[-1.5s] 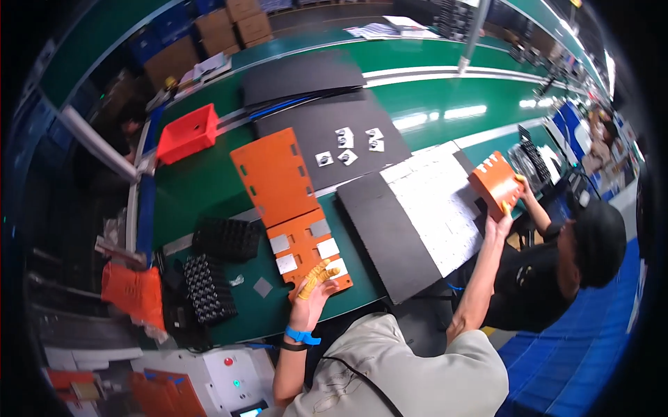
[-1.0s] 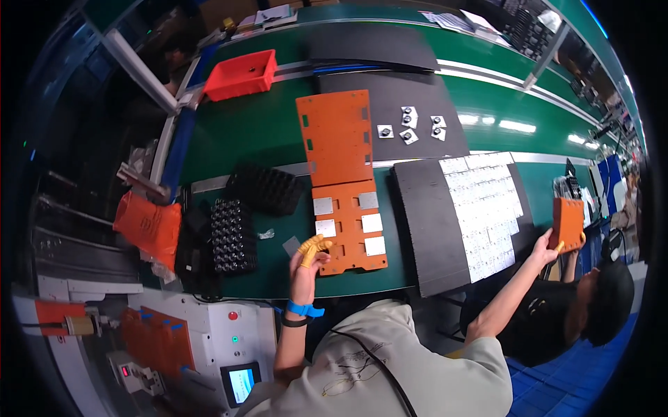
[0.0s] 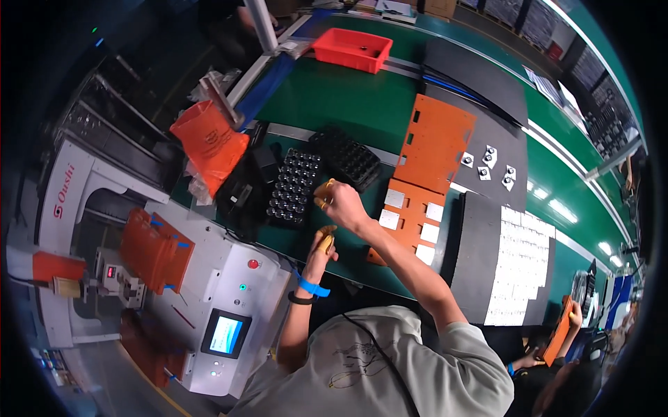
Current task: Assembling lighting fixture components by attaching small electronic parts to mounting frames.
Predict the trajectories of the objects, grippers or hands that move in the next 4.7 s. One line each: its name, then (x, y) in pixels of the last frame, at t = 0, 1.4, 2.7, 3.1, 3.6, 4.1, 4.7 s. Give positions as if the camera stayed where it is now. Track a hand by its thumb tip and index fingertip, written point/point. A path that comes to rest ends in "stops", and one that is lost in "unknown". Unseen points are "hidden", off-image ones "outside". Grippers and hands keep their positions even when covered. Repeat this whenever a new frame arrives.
square white LED board: (328, 241) (313, 262) (336, 256) (339, 256) (351, 252) (344, 247) (373, 248)
small black round lens: hidden (317, 249) (342, 247) (344, 248) (357, 248) (348, 241) hidden
left hand: (327, 237)/(333, 228) (320, 271)/(305, 241) (347, 265)/(333, 238) (349, 269)/(335, 240) (359, 265)/(349, 235) (344, 251)/(339, 233) (370, 250)/(372, 245)
right hand: (319, 201)/(320, 195) (325, 256)/(320, 243) (351, 255)/(349, 240) (350, 257)/(351, 241) (360, 252)/(363, 241) (360, 257)/(361, 247) (376, 253)/(374, 245)

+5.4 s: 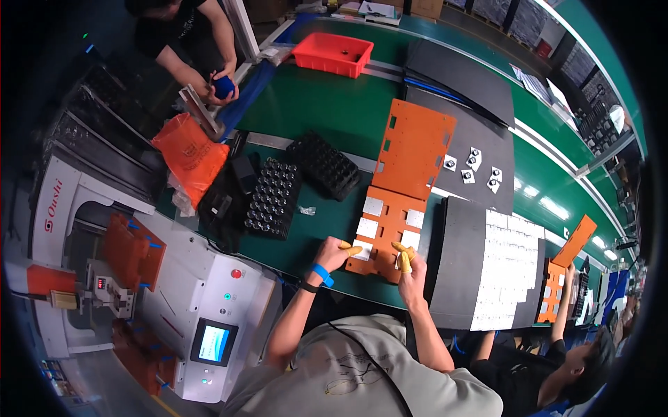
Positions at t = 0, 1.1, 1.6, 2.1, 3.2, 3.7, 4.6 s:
orange hinged fixture: (400, 195) (389, 227) (390, 229) (388, 230) (201, 325) (180, 361) (126, 370)
orange hinged fixture: (141, 354) (141, 354) (141, 354) (141, 354) (137, 363) (132, 354) outside
left hand: (359, 248)/(350, 248) (358, 269)/(348, 253) (361, 267)/(352, 255) (363, 268)/(355, 259) (164, 376)/(165, 367) (143, 360)/(154, 357) outside
right hand: (400, 252)/(394, 243) (375, 271)/(378, 256) (380, 289)/(366, 285) (413, 259)/(406, 242) (247, 315)/(223, 303) (206, 360)/(186, 346) (123, 372)/(122, 370)

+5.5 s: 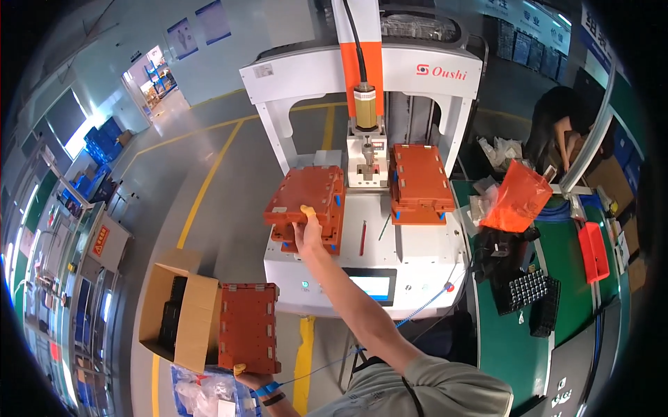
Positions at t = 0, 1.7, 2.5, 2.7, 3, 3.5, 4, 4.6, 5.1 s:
orange hinged fixture: (248, 327) (295, 317) (497, 352) (515, 378) (531, 373) (531, 377) (531, 381) (543, 374) (543, 369)
left hand: (231, 361)/(233, 343) (272, 355)/(268, 331) (451, 330)/(464, 322) (486, 358)/(494, 357) (496, 362)/(504, 363) (493, 368)/(502, 354) (485, 374)/(493, 359) (483, 378)/(494, 363) (527, 354)/(525, 344)
right hand: (302, 205)/(300, 204) (318, 286)/(308, 282) (454, 377)/(459, 374) (457, 406)/(463, 405) (482, 387)/(508, 372) (493, 395)/(517, 376) (519, 388)/(534, 381) (559, 375)/(562, 375) (525, 390)/(523, 394)

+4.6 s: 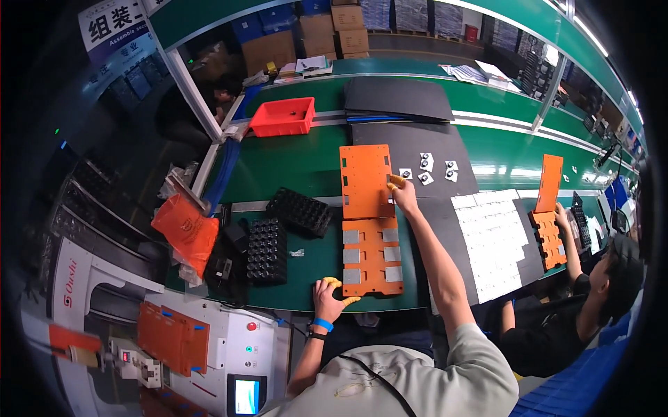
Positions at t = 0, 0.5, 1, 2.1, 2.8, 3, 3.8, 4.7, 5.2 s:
square board with lens: (390, 236) (383, 233) (382, 236) (384, 244) (385, 242) (384, 240) (379, 213) (386, 146) (386, 146)
square board with lens: (391, 253) (387, 254) (383, 254) (391, 257) (392, 255) (390, 256) (389, 233) (390, 185) (389, 164)
left hand: (353, 298)/(338, 286) (340, 240)/(329, 242) (342, 239)/(333, 240) (346, 244)/(333, 241) (345, 244)/(336, 240) (344, 242)/(334, 239) (376, 251)/(370, 230) (336, 244)/(326, 238) (341, 237)/(334, 241)
right hand: (385, 183)/(388, 175) (388, 231)/(394, 232) (390, 231)/(395, 235) (391, 235)/(395, 239) (392, 234)/(395, 235) (391, 236)/(394, 236) (383, 206)/(392, 211) (384, 149)/(386, 146) (380, 180)/(383, 171)

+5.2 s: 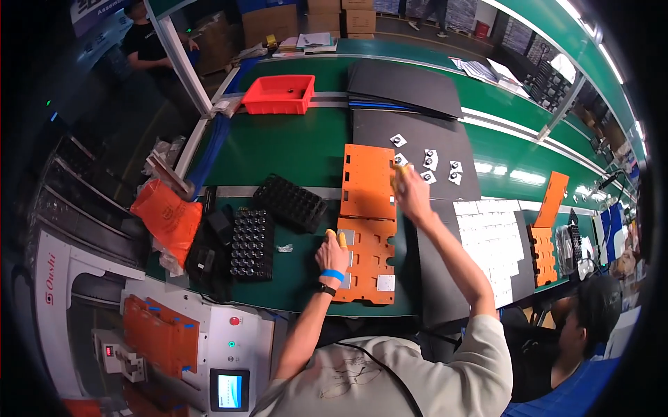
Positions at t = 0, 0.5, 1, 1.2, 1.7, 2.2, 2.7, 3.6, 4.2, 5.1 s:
square board with lens: (347, 237) (348, 228) (356, 270) (359, 268) (446, 145) stops
square board with lens: (349, 257) (345, 249) (351, 277) (359, 275) (447, 153) stops
square board with lens: (344, 280) (344, 280) (344, 280) (344, 280) (344, 280) (344, 280) (370, 285) (362, 270) (360, 266) (410, 165)
square board with lens: (385, 283) (385, 283) (385, 283) (385, 283) (385, 283) (385, 283) (386, 282) (379, 269) (446, 181) hidden
left hand: (341, 233)/(332, 236) (335, 224)/(333, 223) (354, 259)/(364, 264) (358, 258)/(367, 266) (301, 269)/(307, 274) (338, 284)/(326, 287) (363, 283)/(357, 288) (350, 276)/(357, 273) (361, 274)/(358, 277) (358, 251)/(360, 271)
right hand: (392, 179)/(396, 170) (364, 241)/(372, 236) (370, 274)/(370, 262) (376, 265)/(376, 259) (450, 144)/(452, 146) (409, 215)/(413, 215) (393, 280)/(395, 282) (386, 269)/(388, 270) (446, 183)/(447, 185) (414, 168)/(412, 172)

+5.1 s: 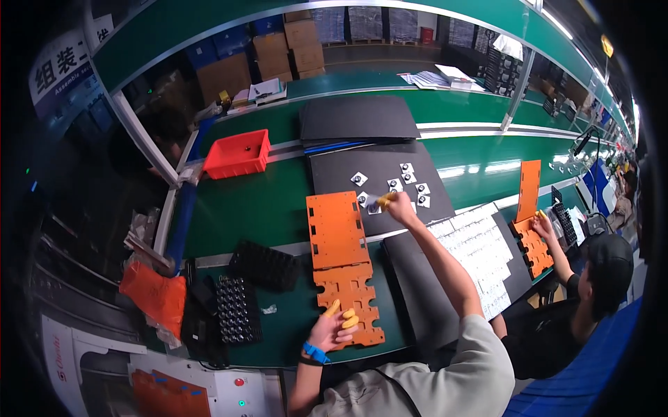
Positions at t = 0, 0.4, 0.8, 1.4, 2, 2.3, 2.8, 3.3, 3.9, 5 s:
square board with lens: (373, 201) (392, 185) (379, 191) stops
bunch of white square boards: hidden hidden hidden (435, 280) (419, 271) (398, 255) (362, 274) (347, 299) (363, 298) (371, 307)
left hand: (336, 300)/(343, 319) (339, 308)/(346, 326) (358, 330)/(363, 348) (358, 335)/(366, 349) (363, 322)/(376, 330) (363, 319)/(367, 331) (341, 277)/(358, 271) (335, 285)/(343, 279) (351, 283)/(364, 282) (366, 288)/(376, 288)
right hand: (377, 204)/(377, 207) (388, 186)/(395, 192) (412, 245)/(427, 224) (392, 266)/(404, 242) (390, 265)/(393, 245) (393, 259)/(393, 251) (372, 282)/(367, 270) (390, 273)/(395, 256) (388, 287)/(392, 269) (399, 300)/(400, 284)

